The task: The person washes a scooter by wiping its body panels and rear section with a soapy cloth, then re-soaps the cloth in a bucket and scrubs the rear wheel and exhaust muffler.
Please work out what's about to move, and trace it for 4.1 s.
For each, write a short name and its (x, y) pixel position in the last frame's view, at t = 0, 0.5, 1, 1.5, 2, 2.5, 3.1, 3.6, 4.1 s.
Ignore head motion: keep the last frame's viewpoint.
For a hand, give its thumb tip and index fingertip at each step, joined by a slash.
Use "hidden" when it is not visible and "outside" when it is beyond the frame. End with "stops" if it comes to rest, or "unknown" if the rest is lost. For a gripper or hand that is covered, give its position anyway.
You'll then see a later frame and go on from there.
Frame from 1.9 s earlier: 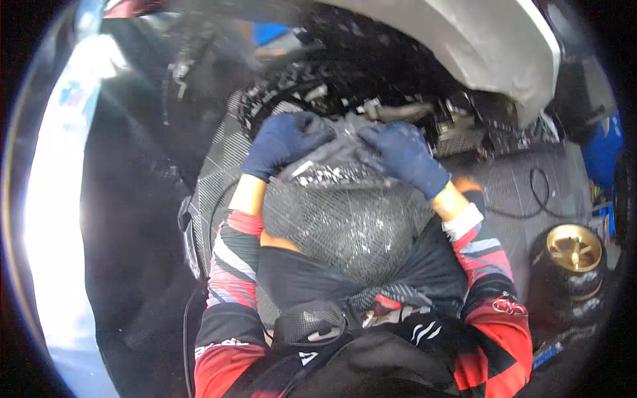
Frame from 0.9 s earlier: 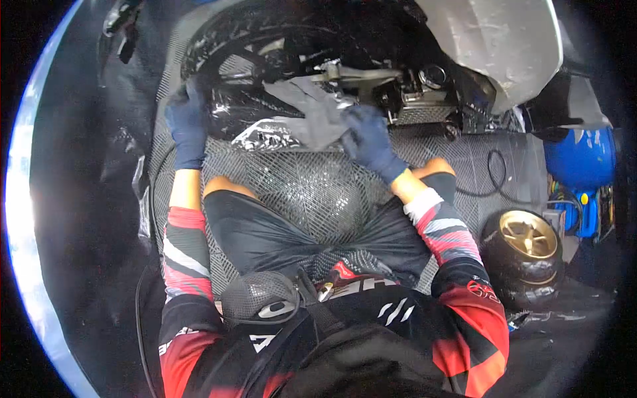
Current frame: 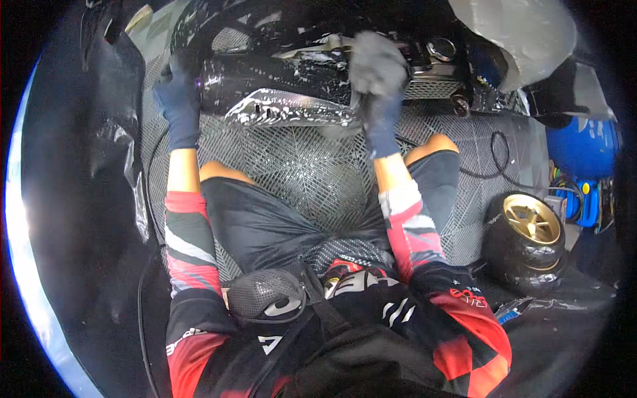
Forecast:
grey wash cloth: (376, 66) (289, 66) (278, 63) (282, 60) (213, 67) (298, 107) (301, 96) (342, 91) (367, 94)
right hand: (361, 68)/(357, 57) (278, 73)/(283, 51) (270, 65)/(279, 45) (283, 52)/(283, 38) (202, 51)/(202, 41) (356, 104)/(354, 83) (349, 74)/(353, 64) (376, 82)/(369, 74) (377, 101)/(362, 87)

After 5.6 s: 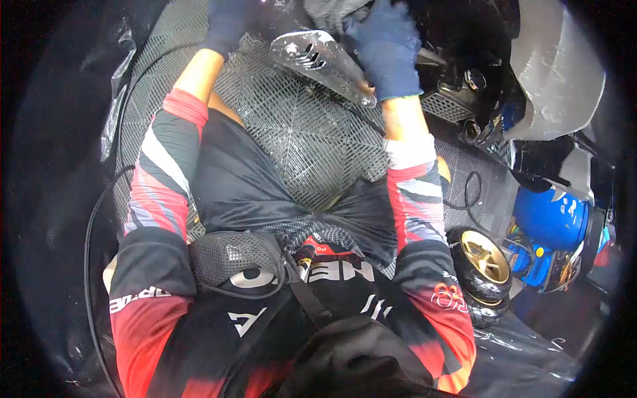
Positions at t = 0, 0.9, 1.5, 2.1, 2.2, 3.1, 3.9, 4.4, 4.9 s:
grey wash cloth: (333, 12) (356, 38) (337, 19) (309, 14) (301, 19) (325, 24) hidden hidden (406, 98)
right hand: (359, 21)/(369, 7) (373, 55)/(377, 36) (339, 51)/(340, 29) (329, 23)/(333, 8) (330, 21)/(325, 4) (340, 37)/(344, 5) unknown

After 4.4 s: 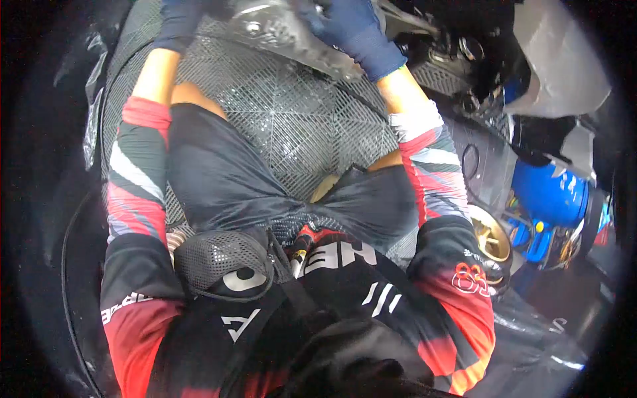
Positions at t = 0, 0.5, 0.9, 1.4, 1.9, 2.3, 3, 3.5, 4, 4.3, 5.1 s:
grey wash cloth: hidden (396, 70) outside outside (208, 10) (251, 2) outside outside outside (247, 8) (228, 17)
left hand: outside outside outside (211, 7)/outside (178, 29)/(193, 17) (241, 43)/(236, 26) (152, 23)/(145, 12) (171, 38)/(161, 20) (263, 62)/(258, 50) (277, 70)/(271, 63) outside
right hand: outside (329, 25)/(336, 20) unknown

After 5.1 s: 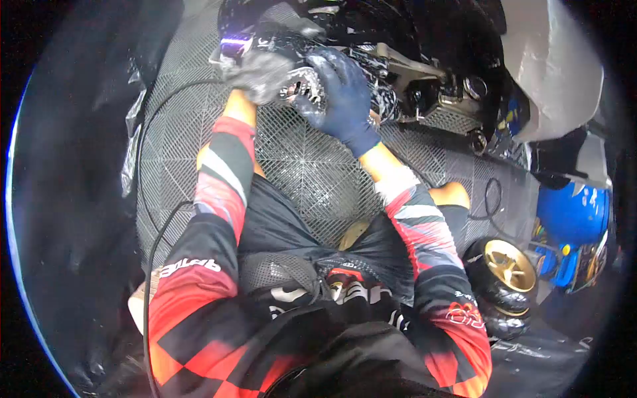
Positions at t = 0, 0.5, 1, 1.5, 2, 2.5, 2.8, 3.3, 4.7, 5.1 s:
grey wash cloth: (261, 74) (220, 72) (347, 56) (295, 48) (333, 46) (327, 47) (406, 102) (402, 101) (438, 102) (433, 114)
left hand: (267, 48)/(271, 41) (252, 47)/(258, 34) (333, 42)/(321, 36) (276, 25)/(278, 19) (269, 20)/(253, 28) (242, 40)/(258, 18) (253, 23)/(245, 24) (263, 22)/(252, 26) (229, 33)/(234, 22) (229, 33)/(227, 26)
right hand: (299, 93)/(316, 53) (317, 99)/(328, 66) (363, 75)/(389, 56) (281, 2)/(282, 20) (316, 31)/(317, 43) (324, 58)/(333, 44) (397, 111)/(407, 101) (386, 112)/(389, 113) (427, 116)/(443, 111) (430, 126)/(443, 120)

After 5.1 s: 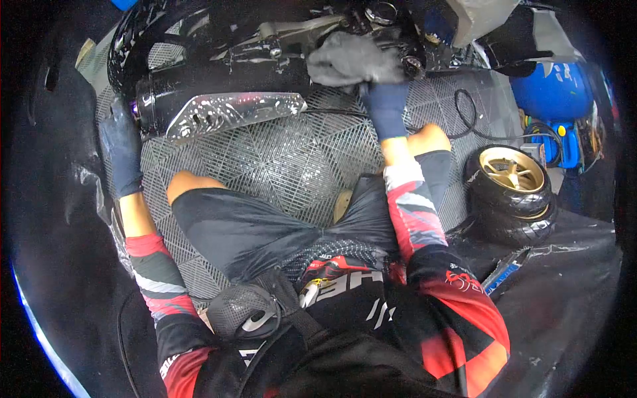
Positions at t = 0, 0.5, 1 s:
grey wash cloth: (353, 60) (365, 66) (358, 52)
right hand: (356, 74)/(367, 61) (352, 70)/(363, 56) (338, 49)/(342, 42)

